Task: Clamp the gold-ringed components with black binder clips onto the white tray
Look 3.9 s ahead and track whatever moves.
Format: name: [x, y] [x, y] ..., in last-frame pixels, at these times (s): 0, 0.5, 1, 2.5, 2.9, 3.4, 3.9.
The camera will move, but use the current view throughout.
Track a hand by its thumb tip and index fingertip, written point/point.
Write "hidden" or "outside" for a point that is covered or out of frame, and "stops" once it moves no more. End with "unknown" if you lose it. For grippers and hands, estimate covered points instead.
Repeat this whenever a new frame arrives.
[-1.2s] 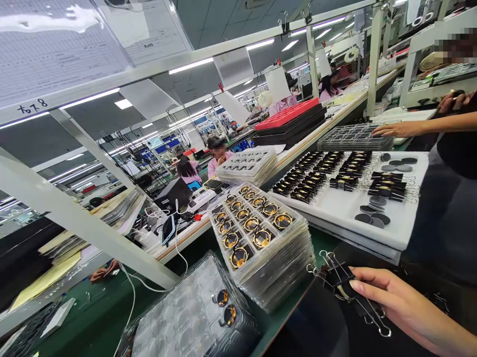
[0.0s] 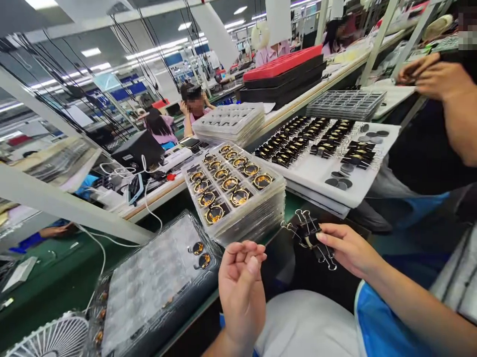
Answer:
left hand: [255, 260]/[244, 248] [259, 257]/[246, 245] [262, 258]/[248, 243] [254, 263]/[259, 269] [255, 263]/[261, 267] [257, 268]/[265, 272] [261, 272]/[262, 287]
right hand: [315, 237]/[308, 235] [316, 235]/[311, 238] stops

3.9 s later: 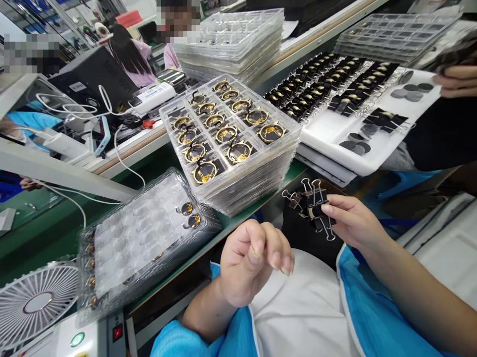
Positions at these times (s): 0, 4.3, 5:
gold-ringed watch case: [314, 204] [304, 195] [295, 182]
right hand: [319, 205]/[316, 207] [317, 198]/[306, 202] [306, 182]/[301, 190]

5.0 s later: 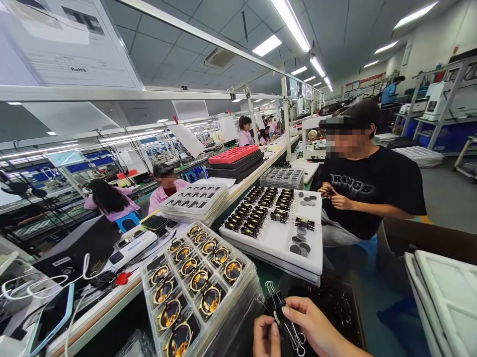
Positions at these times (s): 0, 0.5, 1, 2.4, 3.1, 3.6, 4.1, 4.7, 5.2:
gold-ringed watch case: [277, 309] [287, 317] [297, 351] hidden hidden [287, 340] [276, 332] [290, 310] [304, 241]
right hand: [283, 308]/[286, 318] [295, 315]/[295, 326] [307, 348]/outside [308, 329]/[308, 333] [305, 331]/[316, 350] [329, 316]/[331, 303] outside [323, 332]/[328, 331] [307, 246]/[309, 244]

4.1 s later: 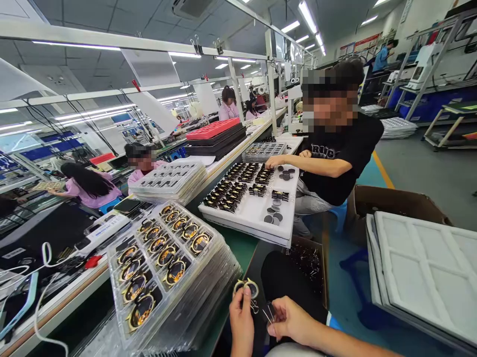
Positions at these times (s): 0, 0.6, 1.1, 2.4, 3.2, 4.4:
gold-ringed watch case: [246, 291] [258, 272] [275, 212] [266, 213] [286, 260] [281, 286]
clear plastic tray with black pads: [168, 176] [168, 176] [168, 176] [168, 176] [168, 176] [169, 150]
left hand: [250, 290]/[256, 296] [257, 268]/[264, 275] [272, 204]/[275, 214] [264, 207]/[268, 204] [129, 236]/[126, 232] [163, 166]/[160, 168]
right hand: [267, 335]/[270, 321] [287, 285]/[291, 284] [277, 216]/[279, 215] [278, 209]/[287, 202] [286, 269]/[283, 256] [284, 294]/[273, 275]

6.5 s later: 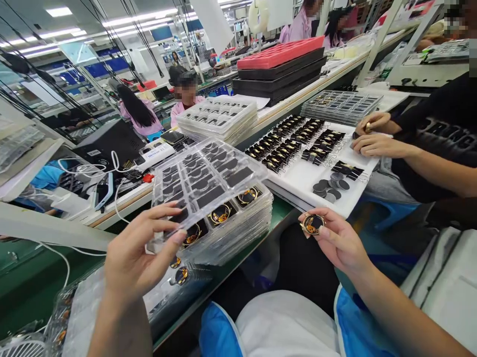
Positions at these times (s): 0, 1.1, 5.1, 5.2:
gold-ringed watch case: [312, 224] [299, 222] [248, 190] [248, 190]
clear plastic tray with black pads: [205, 180] [211, 188] stops
left hand: [181, 234]/[181, 232] [225, 205]/[222, 173] unknown
right hand: [318, 225]/[309, 213] [303, 222]/[296, 213] [310, 160]/[309, 160] [309, 161]/[309, 161]

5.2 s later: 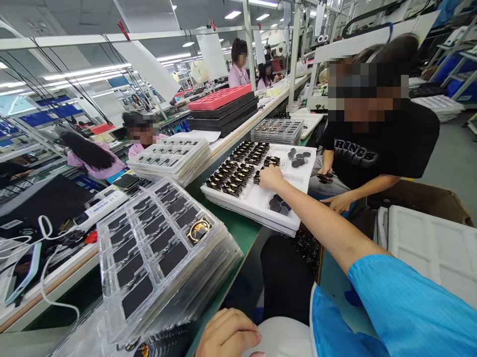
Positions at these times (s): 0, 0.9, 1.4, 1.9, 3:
gold-ringed watch case: hidden [262, 266] [270, 294] [277, 306] [259, 274]
left hand: [264, 356]/[263, 341] [268, 277]/[270, 281] [277, 299]/[277, 301] [284, 306]/[282, 315] [256, 272]/[264, 269]
right hand: [263, 182]/[263, 181] [263, 266]/[265, 268] [272, 260]/[270, 261] [286, 255]/[289, 266] [264, 296]/[273, 301]

